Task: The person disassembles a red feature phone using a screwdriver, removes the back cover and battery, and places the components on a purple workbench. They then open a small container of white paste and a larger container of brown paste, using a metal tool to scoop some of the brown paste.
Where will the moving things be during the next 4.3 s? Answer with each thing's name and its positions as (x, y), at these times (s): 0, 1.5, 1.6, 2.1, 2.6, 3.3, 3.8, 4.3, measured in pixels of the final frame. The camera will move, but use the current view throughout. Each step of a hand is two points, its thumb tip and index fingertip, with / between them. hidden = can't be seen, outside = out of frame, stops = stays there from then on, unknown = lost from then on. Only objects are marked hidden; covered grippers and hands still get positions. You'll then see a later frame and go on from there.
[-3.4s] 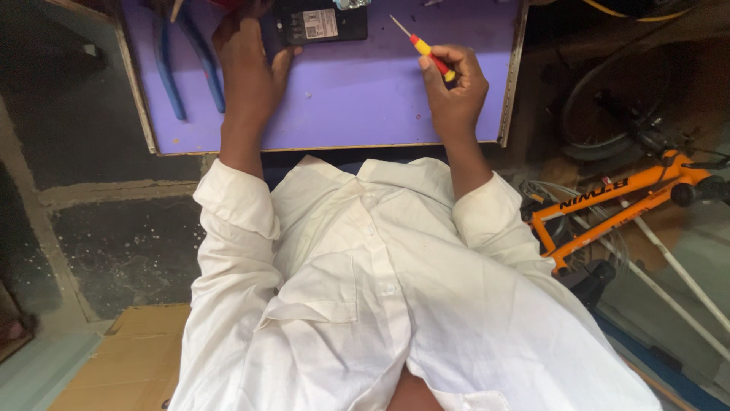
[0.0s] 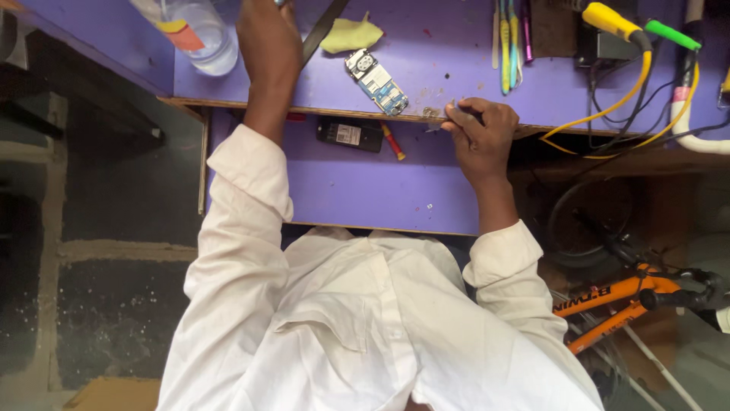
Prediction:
small blue and orange jar of white paste: (281, 3) (372, 229) (376, 229) (376, 219) (411, 225) (389, 216) (392, 220) (400, 228)
small white and orange jar cap: hidden (380, 225) (384, 226) (409, 218) hidden hidden (375, 230) (380, 232)
left hand: outside (380, 239)/(377, 214) (385, 239)/(382, 215) (391, 230)/(391, 207) (428, 230)/(421, 202) (407, 217)/(389, 197) (410, 225)/(393, 197) (411, 238)/(393, 211)
right hand: (439, 125)/(448, 109) (376, 239)/(384, 214) (380, 240)/(389, 216) (406, 232)/(417, 207) (427, 217)/(415, 215) unknown

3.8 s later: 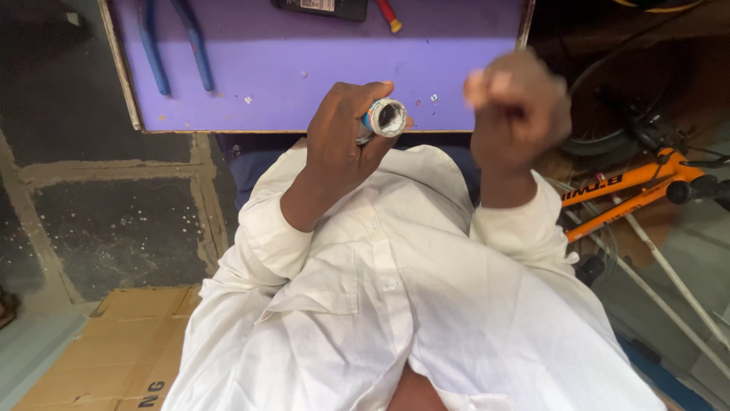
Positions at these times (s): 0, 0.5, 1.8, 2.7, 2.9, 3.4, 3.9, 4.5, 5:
small blue and orange jar of white paste: (384, 118) (395, 126) (396, 117) outside outside outside outside outside outside
small white and orange jar cap: (363, 132) (369, 134) (370, 131) (334, 16) (334, 12) (332, 8) (334, 7) (333, 3) outside
thin metal blade tool: hidden (413, 131) (445, 105) outside outside outside outside outside outside
left hand: (409, 122)/(385, 83) (410, 139)/(386, 103) (408, 130)/(381, 99) (361, 7)/outside (363, 3)/outside (362, 3)/outside (365, 1)/outside outside outside
right hand: (470, 77)/(488, 82) (414, 134)/(421, 142) (469, 98)/(463, 96) outside outside outside outside outside outside

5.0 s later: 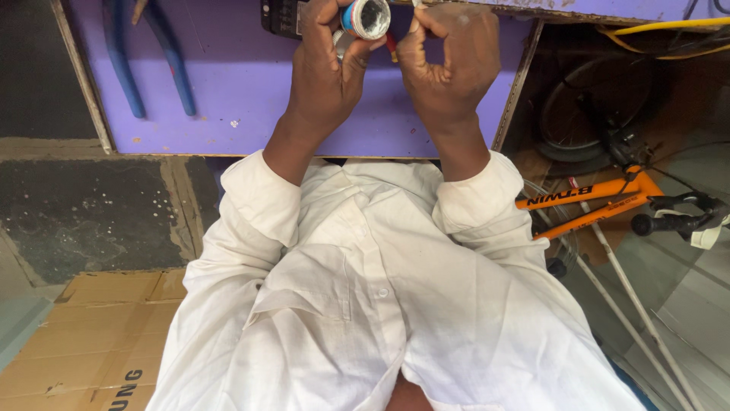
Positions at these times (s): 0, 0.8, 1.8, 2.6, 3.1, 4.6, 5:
thin metal blade tool: (417, 5) (397, 25) (420, 32) (425, 11) hidden (416, 11) (422, 8)
right hand: (415, 22)/(421, 17) (408, 31)/(404, 33) (448, 32)/(441, 32) (426, 22)/(432, 15) (426, 21)/(430, 12) (421, 27)/(427, 22) (425, 24)/(431, 20)

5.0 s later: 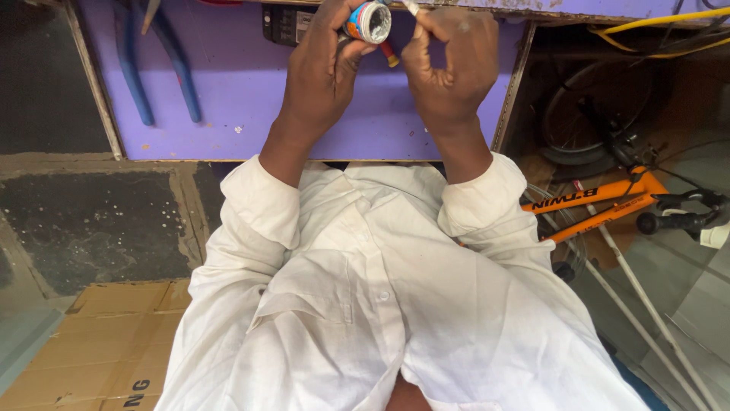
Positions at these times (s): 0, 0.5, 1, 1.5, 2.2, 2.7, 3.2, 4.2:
small blue and orange jar of white paste: (370, 23) (367, 21) (364, 51) (358, 84) (377, 114) (389, 137) (397, 162) (396, 165)
small white and orange jar cap: hidden hidden (337, 80) (367, 114) (402, 120) (414, 139) (418, 166) (416, 168)
left hand: (373, 42)/(358, 1) (372, 39)/outside (368, 76)/(356, 26) (346, 99)/(378, 68) (387, 135)/(380, 92) (399, 153)/(393, 112) (400, 179)/(393, 139) (403, 175)/(392, 143)
right hand: (416, 23)/(421, 18) (430, 31)/(437, 22) (403, 81)/(416, 53) (355, 132)/(379, 95) (401, 131)/(417, 117) (402, 165)/(423, 125) (415, 189)/(419, 153) (405, 186)/(419, 152)

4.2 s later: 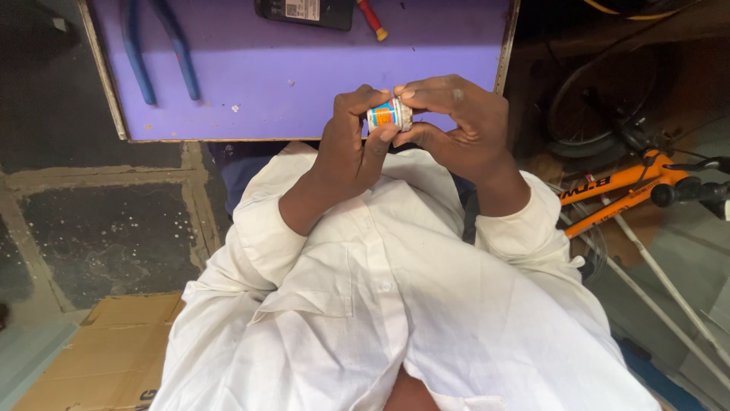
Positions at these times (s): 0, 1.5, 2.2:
small blue and orange jar of white paste: (386, 115) (381, 107) (381, 86)
small white and orange jar cap: (405, 114) (398, 104) (389, 84)
left hand: (394, 127)/(381, 95) (389, 134)/(385, 92) (387, 101)/(374, 66)
right hand: (396, 137)/(407, 95) (393, 119)/(401, 91) (408, 87)/(408, 80)

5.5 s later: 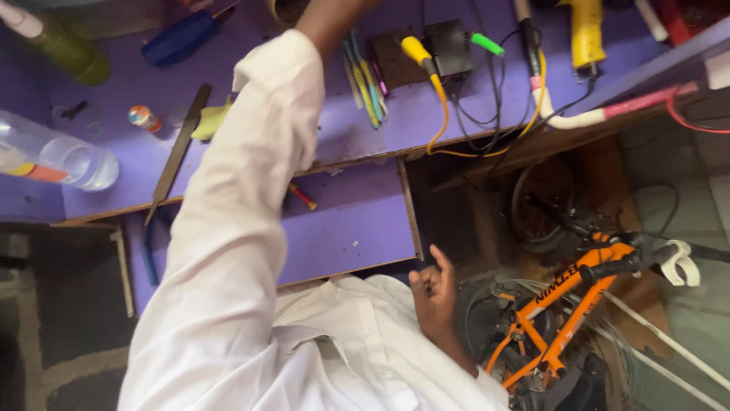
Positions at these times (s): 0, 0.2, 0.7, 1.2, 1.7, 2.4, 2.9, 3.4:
round container of brown paste: hidden (396, 71) (321, 269) (316, 260) (324, 274) (332, 224) (317, 228) (305, 254)
round yellow and black metal lid: hidden (388, 69) (314, 269) (308, 259) (295, 266) (261, 248) (248, 249) (248, 249)
right hand: (411, 274)/(432, 248) (405, 251)/(407, 216) (339, 250)/(311, 236) (331, 247)/(310, 237) (328, 269)/(311, 249) (359, 220)/(338, 195) (349, 221)/(326, 199) (342, 248)/(314, 232)

